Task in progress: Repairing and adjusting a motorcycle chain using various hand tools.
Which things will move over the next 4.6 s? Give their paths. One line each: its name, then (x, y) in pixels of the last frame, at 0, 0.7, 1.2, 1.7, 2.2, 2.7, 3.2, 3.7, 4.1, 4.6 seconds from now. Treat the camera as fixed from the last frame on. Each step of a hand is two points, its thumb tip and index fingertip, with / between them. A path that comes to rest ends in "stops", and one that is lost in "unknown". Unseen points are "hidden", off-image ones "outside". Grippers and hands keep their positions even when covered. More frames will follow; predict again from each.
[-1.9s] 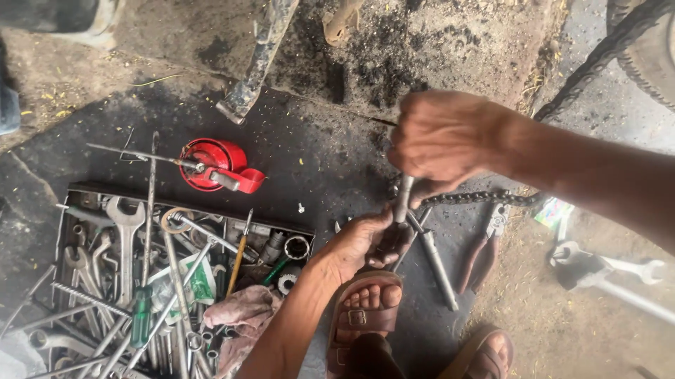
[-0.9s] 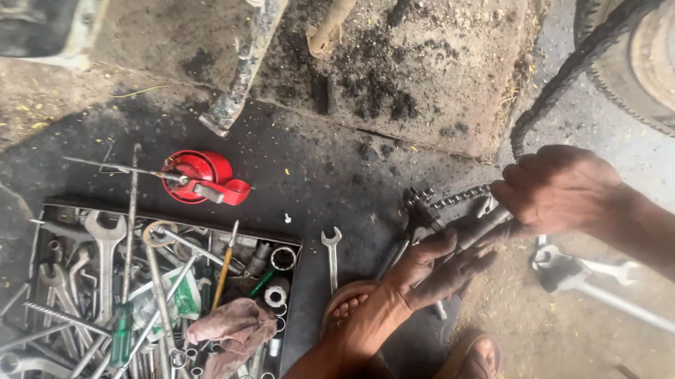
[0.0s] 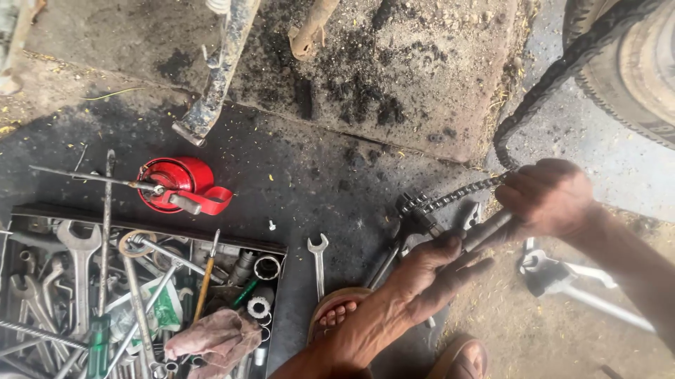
short steel pipe: (487, 230) (484, 242) (463, 213) (467, 213) (474, 227) (486, 245) (480, 265) (470, 258) (449, 244) (479, 252)
chain breaker tool: (425, 220) (427, 217) (411, 226) (417, 210) (423, 211) (463, 199) (474, 221) (468, 232) (445, 221) (406, 227)
motorcycle drive chain: (464, 192) (464, 192) (464, 192) (464, 192) (464, 192) (464, 192) (464, 192) (464, 192) (464, 192) (521, 282)
left hand: (463, 241)/(477, 205) (439, 223)/(461, 235) (437, 237)/(421, 215) (417, 200)/(393, 216) (432, 202)/(410, 215) (459, 189)/(441, 202) (503, 200)/(481, 207) (554, 202)/(515, 212) (479, 190)/(460, 191) (404, 228)/(398, 226)
right hand: (480, 237)/(522, 206) (460, 248)/(495, 234) (454, 234)/(463, 206) (460, 230)/(457, 228) (468, 225)/(465, 227) (479, 253)/(470, 244) (462, 275)/(457, 266) (445, 267)/(443, 249) (436, 257)/(433, 270) (486, 275)/(484, 256)

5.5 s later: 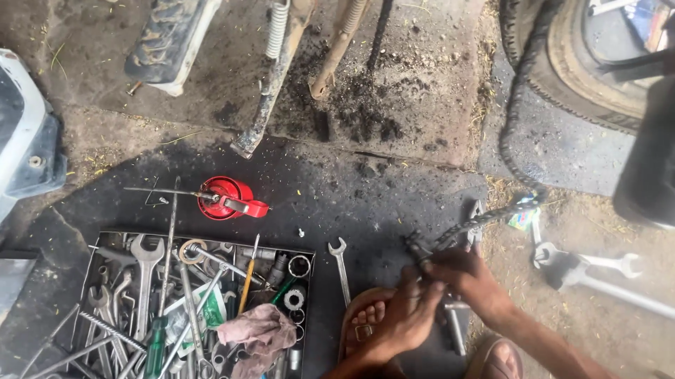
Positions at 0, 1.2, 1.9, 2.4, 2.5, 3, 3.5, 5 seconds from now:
chain breaker tool: (422, 253) (463, 235) (465, 230) (468, 227) (464, 227) (452, 228) (464, 242) (453, 246)
motorcycle drive chain: (485, 218) (526, 186) (532, 188) (532, 186) (529, 188) (510, 199) (517, 208) (517, 208)
small open-end wrench: (343, 274) (343, 274) (343, 274) (343, 274) (343, 274) (343, 274) (339, 270) (473, 261)
left hand: (435, 281)/(437, 277) (452, 210)/(451, 227) (449, 205)/(454, 219) (452, 202)/(451, 209) (450, 202)/(449, 210) (438, 206)/(440, 218) (350, 279)/(330, 278) (450, 268)/(446, 269)
right hand: (433, 266)/(430, 263) (494, 260)/(478, 255) (483, 249)/(478, 254) (493, 242)/(476, 245) (501, 245)/(482, 249) (522, 248)/(521, 242) (498, 260)/(500, 244) (467, 267)/(473, 262)

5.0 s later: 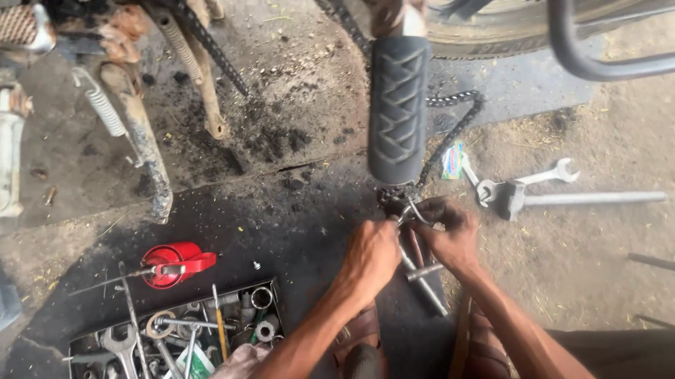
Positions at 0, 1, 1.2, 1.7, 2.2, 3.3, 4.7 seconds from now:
chain breaker tool: (400, 206) (375, 241) (377, 244) (354, 250) (355, 247) (375, 262) (372, 255)
motorcycle drive chain: (448, 139) (448, 139) (448, 139) (385, 191) (380, 187) (388, 202) (397, 186)
small open-end wrench: (401, 219) (376, 264) (375, 260) (370, 247) (369, 249) (396, 307) (374, 276)
left hand: (394, 231)/(393, 232) (385, 309)/(380, 299) (356, 303)/(355, 288) (354, 234)/(352, 234) (356, 227)/(334, 215) (379, 239)/(354, 246) (395, 233)/(358, 226)
right hand: (416, 221)/(421, 215) (365, 276)/(381, 252) (370, 282)/(376, 274) (364, 285)/(364, 260) (382, 284)/(384, 277) (408, 325)/(399, 341) (386, 301)/(382, 303)

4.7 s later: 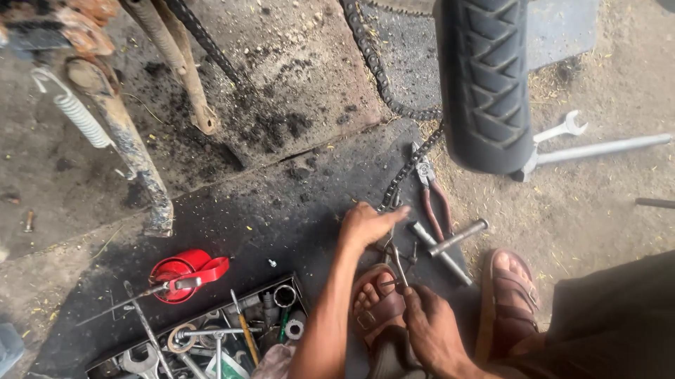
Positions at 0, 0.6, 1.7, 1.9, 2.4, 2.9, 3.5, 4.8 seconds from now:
short steel pipe: (458, 238) hidden hidden (455, 235) (442, 212) stops
chain breaker tool: (387, 242) (395, 248) (389, 236) (384, 231) (387, 230) (380, 231) (378, 228) (397, 205)
motorcycle drive chain: (406, 168) (405, 179) (423, 160) (425, 158) (419, 163) (419, 161) (420, 160) (440, 134)
small open-end wrench: (400, 270) (409, 268) (428, 242) (421, 254) (456, 191) (442, 189) stops
left hand: (411, 219)/(368, 214) (399, 212)/(373, 218) (396, 217)/(374, 220) (385, 208)/(372, 212) (360, 223)/(367, 208) (364, 223)/(370, 201) (369, 235)/(370, 205) (387, 205)/(391, 188)
right hand: (410, 292)/(405, 292) (413, 299)/(413, 298) (437, 238)/(436, 224) (432, 252)/(432, 244) (486, 195)/(498, 176) (409, 251)/(412, 235) (412, 260)/(404, 258) (425, 226)/(428, 218)

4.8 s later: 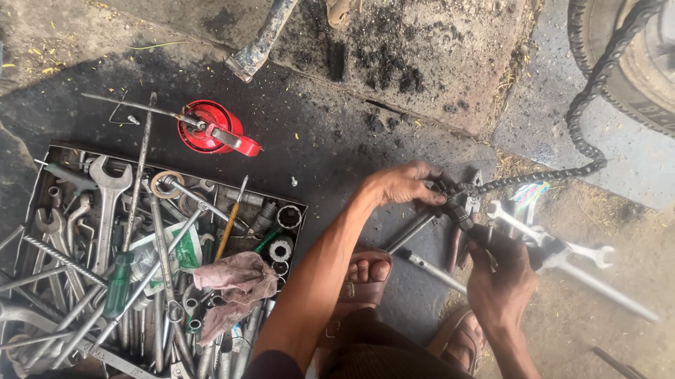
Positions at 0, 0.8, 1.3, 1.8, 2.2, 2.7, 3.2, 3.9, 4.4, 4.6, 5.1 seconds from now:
chain breaker tool: (455, 208) (436, 208) (442, 210) (451, 209) (451, 209) (436, 205) (435, 206) (440, 213) stops
motorcycle drive chain: (527, 178) (512, 180) (516, 178) (524, 177) (536, 178) (516, 170) (515, 174) (510, 179) stops
left hand: (443, 203)/(454, 192) (424, 204)/(439, 185) (428, 204)/(443, 186) (434, 207)/(451, 185) (435, 208)/(447, 189) (418, 203)/(426, 176) (422, 207)/(427, 190) (426, 208)/(430, 186) (426, 208)/(429, 187) (426, 208)/(429, 189) (426, 208)/(441, 185)
right hand: (475, 242)/(479, 237) (450, 242)/(467, 244) (462, 242)/(468, 240) (463, 249)/(466, 245) (456, 184)/(448, 177) (437, 190)/(440, 189) (439, 194)/(441, 188) (452, 238)/(459, 236) (475, 226)/(464, 237) (484, 229)/(485, 222) (455, 253)/(461, 233)

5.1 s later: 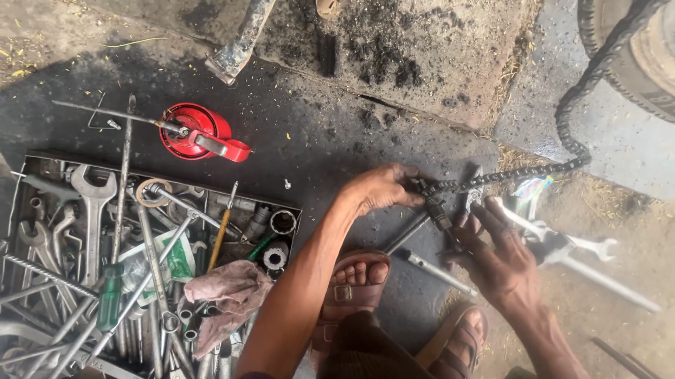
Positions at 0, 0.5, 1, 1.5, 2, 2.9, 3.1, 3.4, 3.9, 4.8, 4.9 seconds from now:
chain breaker tool: (436, 211) (435, 207) (436, 209) (440, 210) (443, 208) (444, 204) (446, 203) (443, 206) (451, 211) (456, 219) (455, 218)
motorcycle drive chain: (508, 175) (511, 174) (513, 175) (515, 175) (516, 174) (518, 165) (520, 165) (524, 171) (521, 168) stops
left hand: (421, 205)/(437, 181) (423, 203)/(438, 183) (424, 203)/(439, 182) (422, 205)/(438, 186) (429, 209)/(445, 188) (424, 207)/(438, 190) (430, 203)/(440, 190) (468, 166)/(467, 172) (472, 194)/(464, 191) (471, 201)/(465, 199) (470, 200)/(464, 199)
right hand: (450, 253)/(457, 232) (444, 245)/(460, 232) (455, 241)/(462, 229) (468, 243)/(467, 232) (461, 247)/(465, 241) (467, 176)/(465, 173) (470, 174)/(464, 177) (469, 182)/(466, 182) (469, 191)/(467, 184) (466, 259)/(489, 230) (461, 261)/(482, 235)

